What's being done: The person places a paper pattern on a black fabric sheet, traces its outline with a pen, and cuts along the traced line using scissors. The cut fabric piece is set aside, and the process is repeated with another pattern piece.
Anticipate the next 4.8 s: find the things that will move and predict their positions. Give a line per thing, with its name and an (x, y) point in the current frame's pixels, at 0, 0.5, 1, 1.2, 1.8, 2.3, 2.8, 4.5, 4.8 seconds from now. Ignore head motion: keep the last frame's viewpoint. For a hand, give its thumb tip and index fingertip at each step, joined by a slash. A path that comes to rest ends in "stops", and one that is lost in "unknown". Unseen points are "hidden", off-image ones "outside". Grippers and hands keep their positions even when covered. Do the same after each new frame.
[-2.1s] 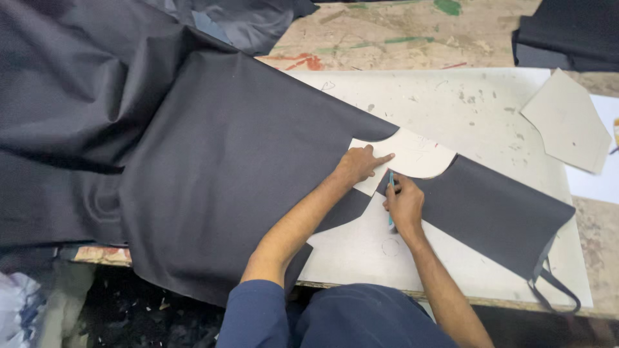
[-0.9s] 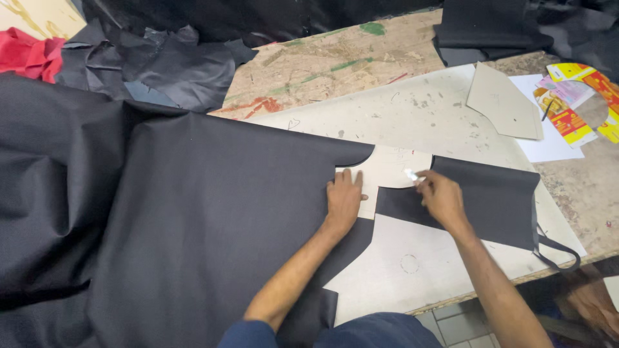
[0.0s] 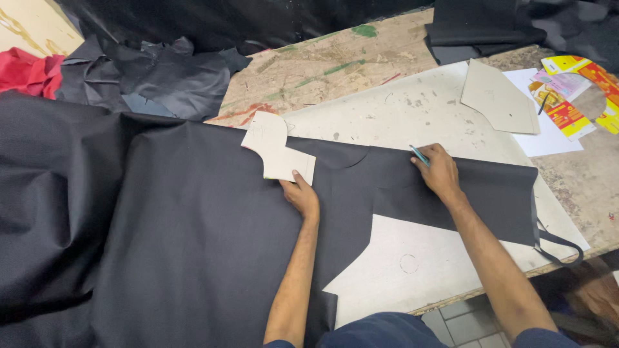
teal cutting knife: (420, 156) (435, 126) (435, 129) (440, 135) (410, 189) (418, 210) (552, 275) hidden (586, 145)
curved card pattern with yellow printed back: (597, 77) (597, 77) (597, 77) (597, 77) (597, 77) (597, 77) (597, 77) hidden outside
stepped black fabric piece: (372, 176) (390, 158) (396, 154) (408, 153) (363, 96) (397, 184) (543, 59) (516, 36) (516, 36)
folded black fabric remnant: (479, 201) (479, 201) (479, 201) (479, 201) (474, 198) (488, 196) (502, 190) stops
left hand: (293, 170)/(287, 170) (300, 175)/(291, 177) (394, 173)/(354, 144) (407, 152)/(383, 124) (378, 85)/(378, 85) (425, 141)/(422, 140) (587, 4)/outside (555, 187)/(537, 170) (513, 179)/(532, 175)
right hand: (411, 160)/(416, 150) (419, 127)/(429, 123) (424, 132)/(429, 123) (434, 138)/(442, 120) (411, 192)/(418, 190) (419, 213)/(425, 209) (539, 271)/(539, 269) unknown

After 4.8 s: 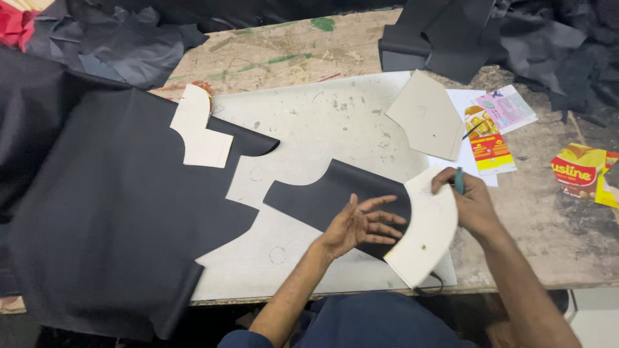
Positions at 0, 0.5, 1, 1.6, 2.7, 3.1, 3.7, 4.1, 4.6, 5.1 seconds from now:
teal cutting knife: (459, 180) (369, 217) (356, 185) (361, 192) (371, 188) (372, 189) (371, 186) (366, 192) stops
curved card pattern with yellow printed back: (430, 227) (339, 212) (329, 190) (334, 191) (338, 190) stops
left hand: (357, 197)/(393, 198) (326, 217)/(326, 202) (294, 210)/(298, 189) (305, 207)/(309, 192) (306, 205)/(310, 192) (308, 204)/(312, 192) (309, 208)/(313, 195) (328, 240)/(335, 222) (337, 232)/(338, 212) (306, 204)/(319, 192)
right hand: (437, 187)/(436, 191) (353, 218)/(349, 204) (349, 185)/(352, 171) (354, 192)/(363, 177) (369, 189)/(370, 176) (378, 192)/(370, 177) (367, 191)/(371, 176) (354, 200)/(373, 176) stops

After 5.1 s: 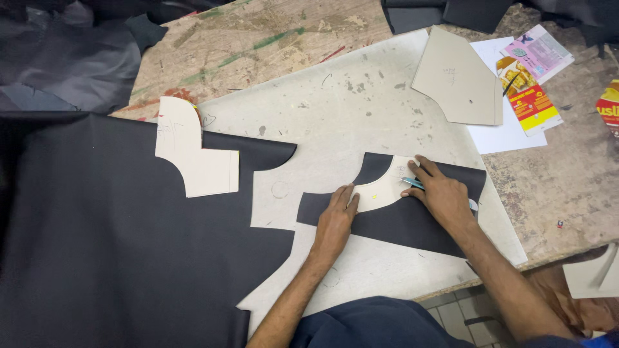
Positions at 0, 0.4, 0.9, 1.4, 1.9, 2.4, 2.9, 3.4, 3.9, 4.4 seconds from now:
teal cutting knife: (413, 183) (412, 183) (429, 180) (453, 176) (434, 144) (411, 159) (428, 133) (475, 156) (467, 154) (413, 168)
folded black fabric remnant: (401, 215) (401, 215) (425, 219) (434, 211) (430, 207) (430, 207) (430, 207) (431, 207) (436, 210) (431, 213)
left hand: (343, 210)/(354, 193) (346, 211)/(355, 195) (384, 204)/(401, 170) (385, 206)/(403, 166) (400, 205)/(402, 167) (393, 204)/(398, 174) (382, 205)/(392, 181) stops
right hand: (402, 194)/(413, 165) (402, 195)/(412, 165) (423, 187)/(415, 164) (461, 179)/(438, 162) (444, 149)/(436, 141) (407, 164)/(400, 154) (423, 143)/(419, 132) (467, 163)/(462, 150) (467, 159)/(458, 148) (416, 171)/(408, 166)

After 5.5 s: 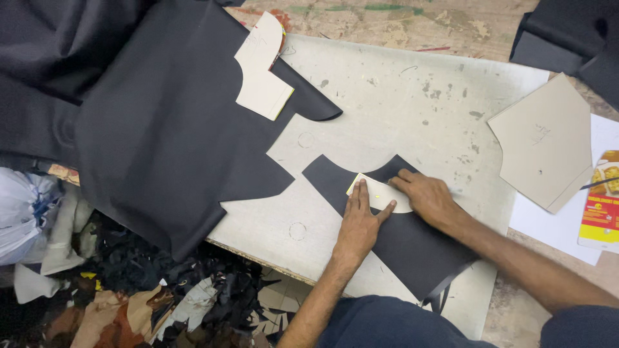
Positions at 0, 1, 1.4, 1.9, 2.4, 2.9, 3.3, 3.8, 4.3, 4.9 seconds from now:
teal cutting knife: (391, 183) (444, 197) (357, 200) (360, 184) (352, 205) (406, 221) (459, 209) (439, 202) (430, 204) (432, 201)
curved card pattern with yellow printed back: (383, 195) (402, 192) (404, 195) (410, 200) (398, 200) (403, 195) (392, 198) (399, 199) stops
left hand: (375, 213)/(394, 204) (376, 201)/(390, 195) (403, 196)/(393, 191) (413, 203)/(403, 195) (410, 200)/(394, 197) (415, 196)/(402, 191) (401, 188)/(420, 195) (382, 178)/(422, 192) (357, 198)/(372, 187) (356, 194)/(367, 190)
right hand: (407, 190)/(393, 180) (447, 211)/(444, 199) (354, 204)/(361, 196) (356, 185)/(362, 182) (350, 211)/(353, 203) (367, 209)/(361, 200) (417, 220)/(403, 210) (432, 208)/(431, 195) stops

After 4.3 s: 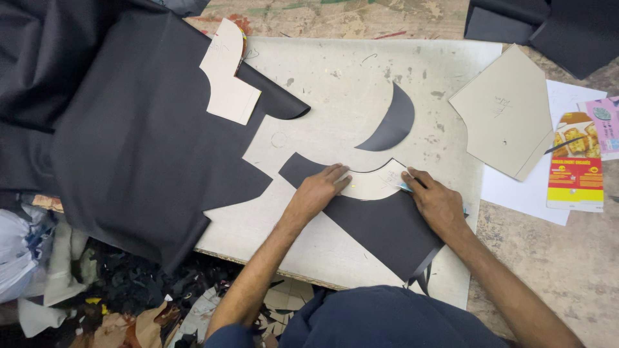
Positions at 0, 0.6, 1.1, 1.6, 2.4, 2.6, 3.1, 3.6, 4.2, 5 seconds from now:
teal cutting knife: (406, 187) (407, 184) (389, 194) (379, 212) (436, 193) (434, 191) (427, 186) (420, 181) (389, 165) (588, 40)
curved card pattern with yellow printed back: (373, 184) (373, 182) (375, 182) (387, 181) (380, 182) (379, 184) (386, 179) (371, 163) (396, 217) (390, 217)
folded black fabric remnant: (382, 224) (382, 224) (382, 224) (382, 224) (382, 224) (382, 224) (382, 224) (391, 219) (378, 208) (378, 208)
curved black fabric piece: hidden hidden hidden hidden hidden hidden hidden (374, 184) (361, 182) (601, 14)
left hand: (336, 190)/(349, 178) (334, 186)/(344, 181) (381, 179)/(386, 178) (390, 180)/(398, 179) (360, 163)/(398, 177) (357, 165)/(396, 178) (356, 172)/(391, 173) (353, 184)/(352, 153) (386, 239)/(377, 207) (384, 241)/(377, 204)
right hand: (411, 193)/(404, 175) (408, 190)/(404, 176) (396, 207)/(388, 190) (343, 198)/(334, 187) (393, 205)/(380, 197) (404, 199)/(391, 193) (465, 141)/(449, 135) (412, 188)/(421, 173) (389, 174)/(390, 161) (572, 32)/(600, 29)

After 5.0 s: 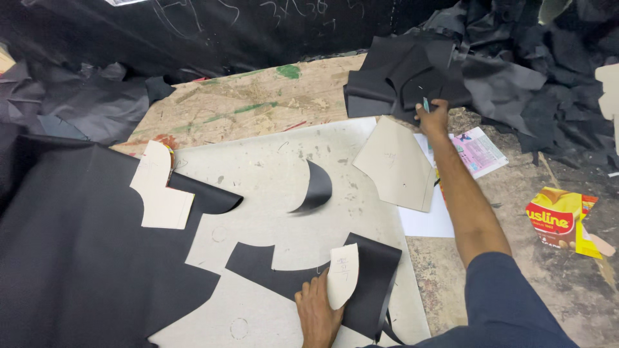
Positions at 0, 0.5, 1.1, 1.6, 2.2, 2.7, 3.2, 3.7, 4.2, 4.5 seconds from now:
teal cutting knife: (426, 105) (435, 308) outside outside outside (393, 332) (389, 333) (431, 342) (371, 338) (376, 340)
curved card pattern with yellow printed back: (342, 276) (402, 301) outside outside stops
folded black fabric remnant: (334, 280) (334, 280) (334, 280) (334, 280) (334, 280) (334, 271) (342, 273) (345, 277) stops
thin black fabric strip: (389, 329) (389, 329) (389, 329) (389, 329) (389, 329) (388, 333) (389, 320) (417, 321) hidden hidden
left hand: (343, 301)/(325, 267) (381, 318)/(385, 284) (356, 307)/(352, 280) (353, 306)/(353, 280) (352, 307)/(353, 282) (339, 307)/(351, 284) (365, 276)/(377, 249) (378, 251)/(379, 232) (383, 237)/(378, 234) (378, 252)/(375, 231)
right hand: (414, 103)/(429, 97) (421, 305)/(420, 285) outside outside outside (399, 346)/(406, 330) (383, 334)/(393, 320) (430, 343)/(439, 346) (365, 339)/(369, 324) (370, 340)/(373, 327)

